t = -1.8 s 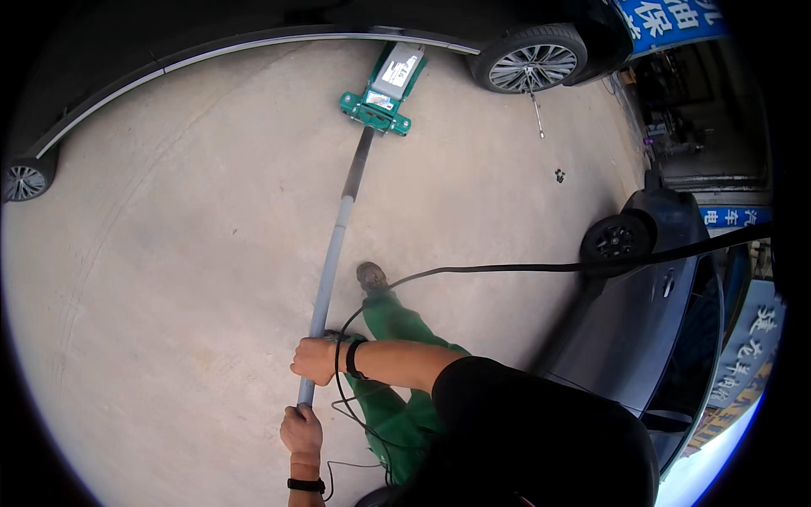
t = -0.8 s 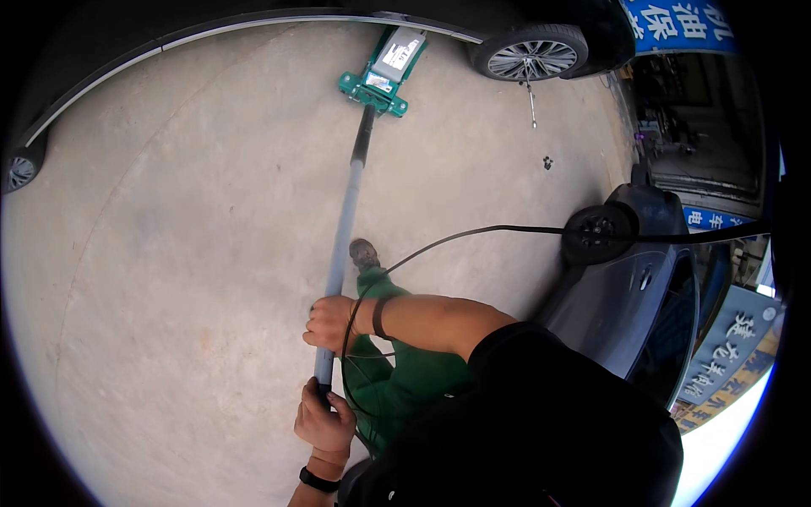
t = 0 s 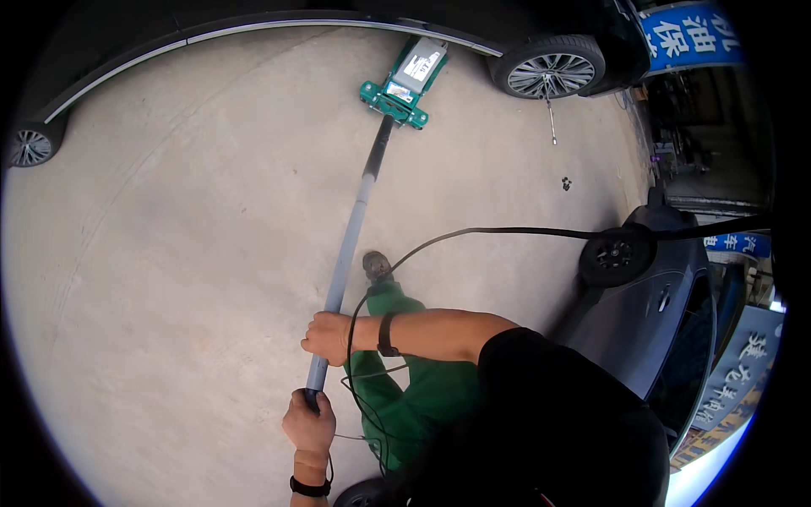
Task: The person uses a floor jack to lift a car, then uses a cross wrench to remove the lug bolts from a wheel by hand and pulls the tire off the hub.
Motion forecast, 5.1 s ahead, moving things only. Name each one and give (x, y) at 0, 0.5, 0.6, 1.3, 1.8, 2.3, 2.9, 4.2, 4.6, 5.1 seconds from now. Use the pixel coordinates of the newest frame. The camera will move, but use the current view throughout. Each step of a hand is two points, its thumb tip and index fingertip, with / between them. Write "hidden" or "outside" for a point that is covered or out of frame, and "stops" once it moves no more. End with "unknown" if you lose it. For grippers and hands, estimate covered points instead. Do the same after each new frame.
long grey handle of green floor jack: (348, 243) (362, 222) (353, 238) (343, 247) (357, 223) (337, 241) (291, 219) (400, 167) stops
left hand: (318, 393)/(311, 396) (342, 389)/(317, 386) (318, 395)/(306, 386) (309, 390)/(302, 396) (340, 377)/(314, 386) (296, 386)/(289, 380) (264, 384)/(245, 390) (561, 136)/(553, 144) (543, 130)/(540, 135) (548, 123)/(547, 127)
right hand: (331, 353)/(324, 347) (348, 341)/(341, 327) (335, 351)/(331, 338) (324, 355)/(319, 348) (336, 332)/(330, 316) (311, 348)/(307, 337) (534, 248)/(531, 247) (571, 163)/(568, 165) (543, 135)/(539, 139) (545, 131)/(542, 134)

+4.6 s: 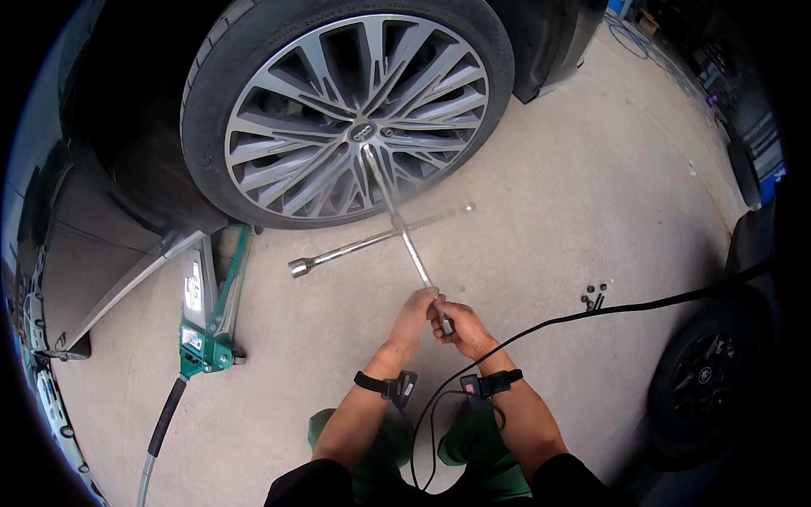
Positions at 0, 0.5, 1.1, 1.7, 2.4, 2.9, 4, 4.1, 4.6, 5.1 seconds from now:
chrome cross wrench: (400, 228) (393, 224) (391, 231) (396, 228) (396, 229) (394, 230) (395, 238) (394, 239) (394, 229) (397, 245)
left hand: (430, 290)/(440, 295) (437, 266)/(445, 273) (437, 258)/(446, 267) (436, 256)/(448, 264) (430, 256)/(448, 263) (430, 263)/(449, 267) (434, 269)/(453, 274) (431, 267)/(451, 272) (420, 257)/(441, 262) (431, 268)/(442, 282)
right hand: (439, 300)/(432, 316) (432, 296)/(433, 302) (442, 312)/(444, 312) (445, 306)/(446, 303) (454, 310)/(444, 321) (445, 319)/(447, 317) (444, 312)/(443, 312) (448, 315)/(442, 316) (442, 299)/(435, 310) (437, 312)/(440, 327)

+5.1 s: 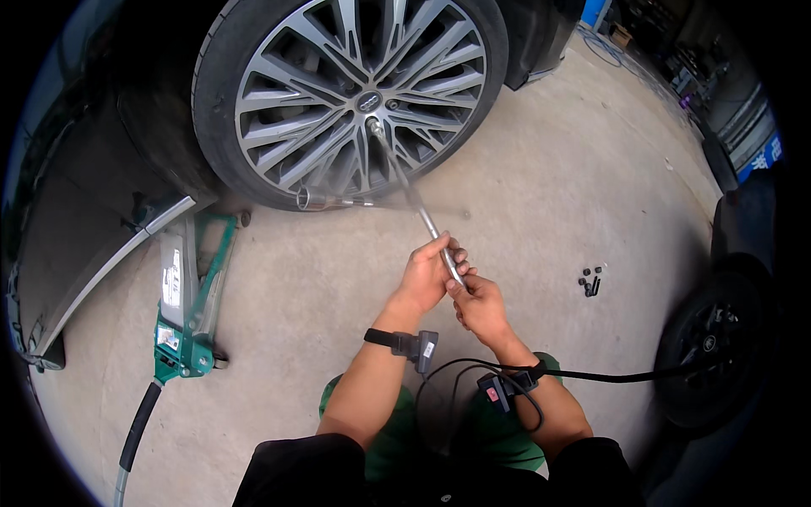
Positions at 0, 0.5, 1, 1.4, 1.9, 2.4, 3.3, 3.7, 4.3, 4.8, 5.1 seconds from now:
chrome cross wrench: (412, 199) (468, 238) (522, 248) (443, 186) (438, 173) (435, 177) (440, 180) stops
left hand: (443, 231)/(454, 246) (504, 265)/(501, 294) (540, 286)/(537, 307) (471, 224)/(480, 242) (463, 207)/(475, 226) (454, 211)/(474, 216) (450, 208)/(479, 217) (449, 206)/(479, 218) (456, 207)/(485, 220) (444, 207)/(473, 217) (446, 208)/(470, 219)
right hand: (450, 281)/(454, 298) (498, 330)/(500, 341) (525, 337)/(520, 353) (481, 278)/(482, 298) (481, 256)/(483, 273) (486, 266)/(467, 269) (489, 270)/(481, 281) (478, 274)/(472, 283) (484, 276)/(489, 266) (475, 267)/(471, 274) (460, 272)/(465, 265)

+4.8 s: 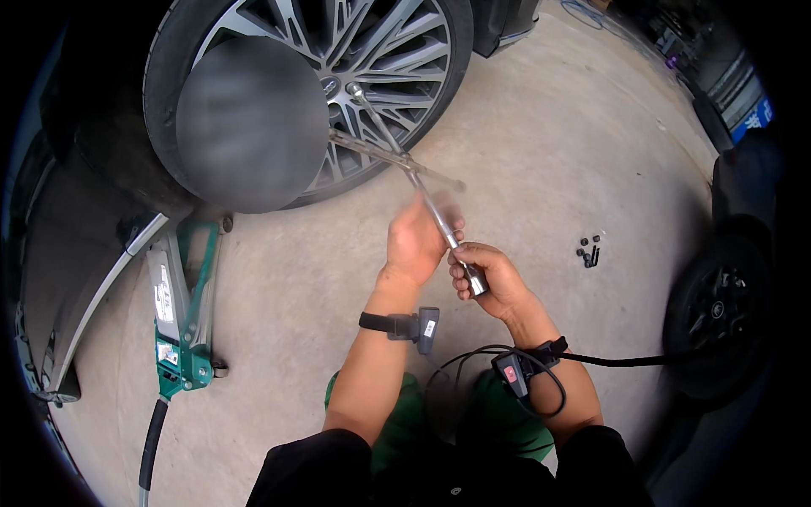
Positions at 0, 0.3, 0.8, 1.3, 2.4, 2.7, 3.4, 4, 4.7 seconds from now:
chrome cross wrench: (407, 164) (406, 161) (402, 162) (407, 178) (440, 244) (408, 246) (369, 289) (368, 297) (368, 297)
silver lug bolt: (406, 210) (406, 210) (406, 210) (406, 210) (406, 210) (406, 210) (406, 210) (406, 210) (448, 201)
silver lug bolt: hidden hidden hidden hidden (422, 167) (422, 167) (422, 167) (418, 168) (458, 190)
left hand: (415, 189)/(449, 196) (417, 190)/(446, 199) (413, 184)/(442, 190) (424, 201)/(440, 207) (457, 254)/(463, 266) (422, 250)/(425, 262) (391, 260)/(376, 247) (386, 273)/(379, 255) (376, 274)/(374, 256)
right hand: (455, 251)/(452, 258) (441, 257)/(446, 249) (448, 250)/(440, 259) (444, 264)/(449, 280) (460, 298)/(459, 312) (430, 292)/(431, 309) (465, 198)/(469, 192) (405, 156)/(408, 142) (439, 221)/(441, 211)

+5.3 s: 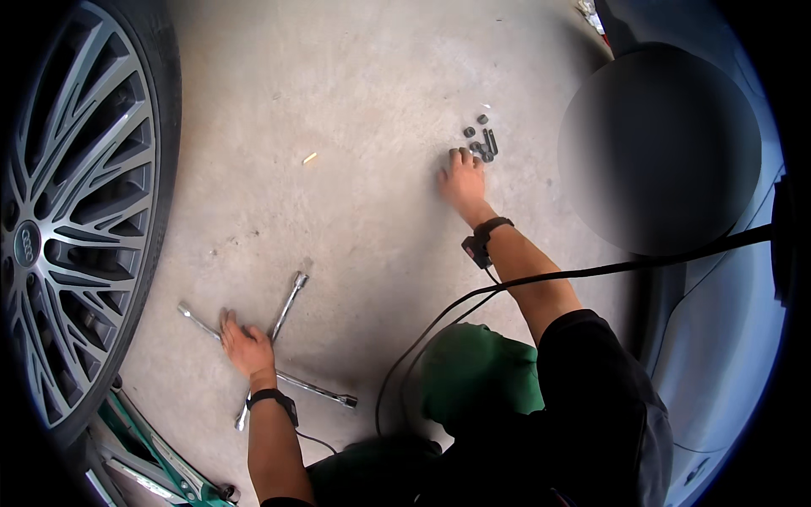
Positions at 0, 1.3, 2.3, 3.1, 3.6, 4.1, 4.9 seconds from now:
chrome cross wrench: (262, 368) (256, 337) (94, 343) (61, 357) (64, 335) hidden (53, 383)
silver lug bolt: (474, 150) (492, 217) stops
left hand: (245, 327)/(231, 310) (214, 438)/(220, 418) (233, 386)/(267, 378) (150, 400)/(154, 372) (139, 400)/(110, 322) (127, 411)/(104, 364) (127, 415)/(143, 380)
right hand: (443, 171)/(450, 154) (301, 342)/(328, 346) (183, 361)/(240, 380) (138, 388)/(192, 398) unknown

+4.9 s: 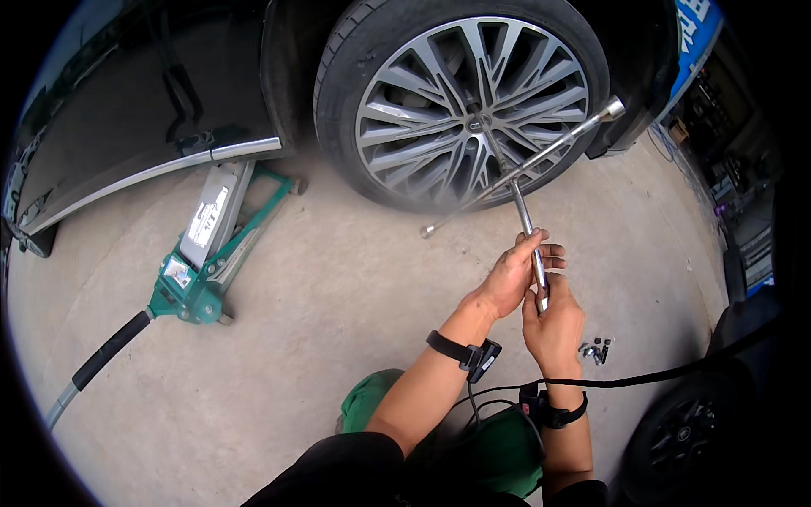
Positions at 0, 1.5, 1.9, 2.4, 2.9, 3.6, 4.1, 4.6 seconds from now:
chrome cross wrench: (512, 176) (510, 176) (509, 187) (511, 185) (515, 187) (519, 185) (507, 195) (556, 283)
left hand: (531, 229)/(549, 237) (528, 230)/(544, 237) (528, 231)/(548, 242) (529, 232)/(552, 243) (520, 230)/(547, 244) (520, 228)/(545, 243) (517, 237)/(533, 245) (573, 304)/(579, 316)
right hand: (538, 288)/(530, 290) (547, 288)/(534, 294) (534, 295)/(529, 295) (538, 294)/(531, 295) (541, 293)/(531, 300) (543, 297)/(536, 299) (518, 282)/(511, 286) (572, 340)/(562, 349)

